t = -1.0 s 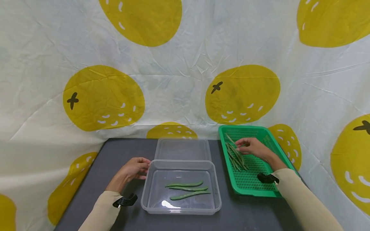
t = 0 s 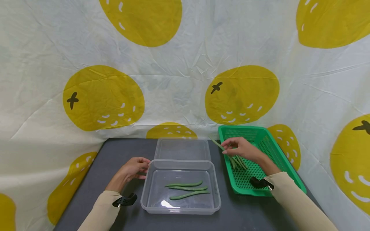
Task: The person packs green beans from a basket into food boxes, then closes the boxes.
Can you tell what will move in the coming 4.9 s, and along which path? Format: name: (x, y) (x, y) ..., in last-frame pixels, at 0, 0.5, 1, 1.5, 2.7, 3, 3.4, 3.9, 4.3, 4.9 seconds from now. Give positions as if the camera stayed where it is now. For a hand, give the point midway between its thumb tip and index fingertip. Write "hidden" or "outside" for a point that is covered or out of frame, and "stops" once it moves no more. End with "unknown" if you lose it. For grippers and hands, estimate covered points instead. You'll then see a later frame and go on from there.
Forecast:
green bean: (225, 151) (217, 154) (208, 160) (202, 166) (184, 195) stops
right hand: (227, 151) (219, 155) (210, 161) (204, 168) (199, 171) (206, 167) (215, 160) (224, 151) (232, 147) (238, 147)

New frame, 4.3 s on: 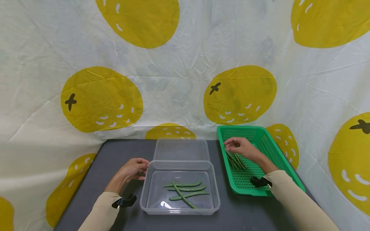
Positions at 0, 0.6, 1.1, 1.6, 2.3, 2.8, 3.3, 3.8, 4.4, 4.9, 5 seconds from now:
green bean: hidden hidden hidden hidden (238, 157) (238, 157) (240, 154) (239, 149) (234, 149) (229, 149) (227, 149)
right hand: (231, 147) (237, 147) (238, 148) (240, 150) (241, 154) (242, 155) (243, 152) (241, 148) (237, 147) (232, 148) (230, 149)

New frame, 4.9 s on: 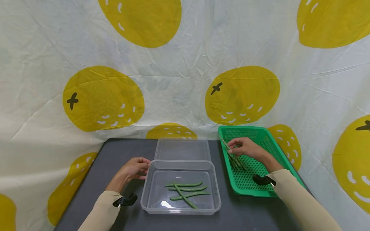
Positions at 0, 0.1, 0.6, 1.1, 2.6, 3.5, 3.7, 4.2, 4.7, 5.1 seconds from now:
green bean: (230, 151) (228, 151) (221, 152) (214, 154) (192, 180) stops
right hand: (233, 150) (231, 150) (223, 152) (215, 155) (201, 162) (219, 153) (223, 151) (231, 147) (237, 148) (238, 151)

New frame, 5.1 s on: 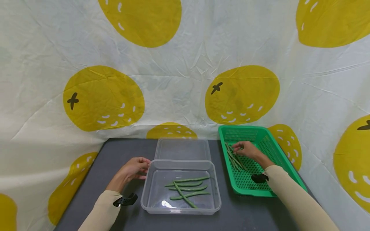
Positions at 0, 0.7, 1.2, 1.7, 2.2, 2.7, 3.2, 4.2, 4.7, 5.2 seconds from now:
green bean: hidden (237, 158) (237, 159) (240, 158) (241, 152) (240, 149) (236, 149) (224, 149) (216, 152) (209, 156)
right hand: (238, 151) (241, 156) (241, 157) (243, 155) (244, 152) (242, 150) (239, 149) (227, 150) (219, 153) (211, 158)

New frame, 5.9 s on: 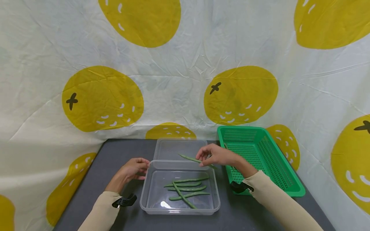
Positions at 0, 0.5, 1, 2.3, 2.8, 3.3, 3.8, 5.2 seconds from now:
green bean: (198, 161) (191, 174) (191, 188) stops
green bean: hidden hidden hidden (233, 159) (233, 159) (233, 159) (232, 158) (238, 149)
right hand: (202, 164) (200, 167) (214, 157) (235, 148) (234, 151) (234, 152) (233, 154) (239, 146)

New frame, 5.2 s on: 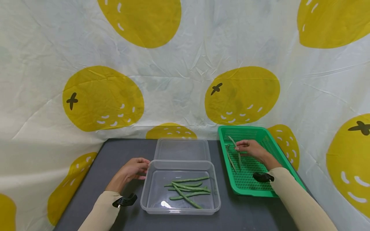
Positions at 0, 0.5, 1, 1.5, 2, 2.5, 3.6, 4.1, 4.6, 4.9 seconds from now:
green bean: (238, 150) (237, 147) (230, 147) (221, 150) (212, 153) (202, 157) (190, 184) stops
right hand: (240, 147) (238, 145) (232, 146) (222, 149) (212, 152) (203, 157) (198, 163) (212, 156) (222, 150) (227, 147)

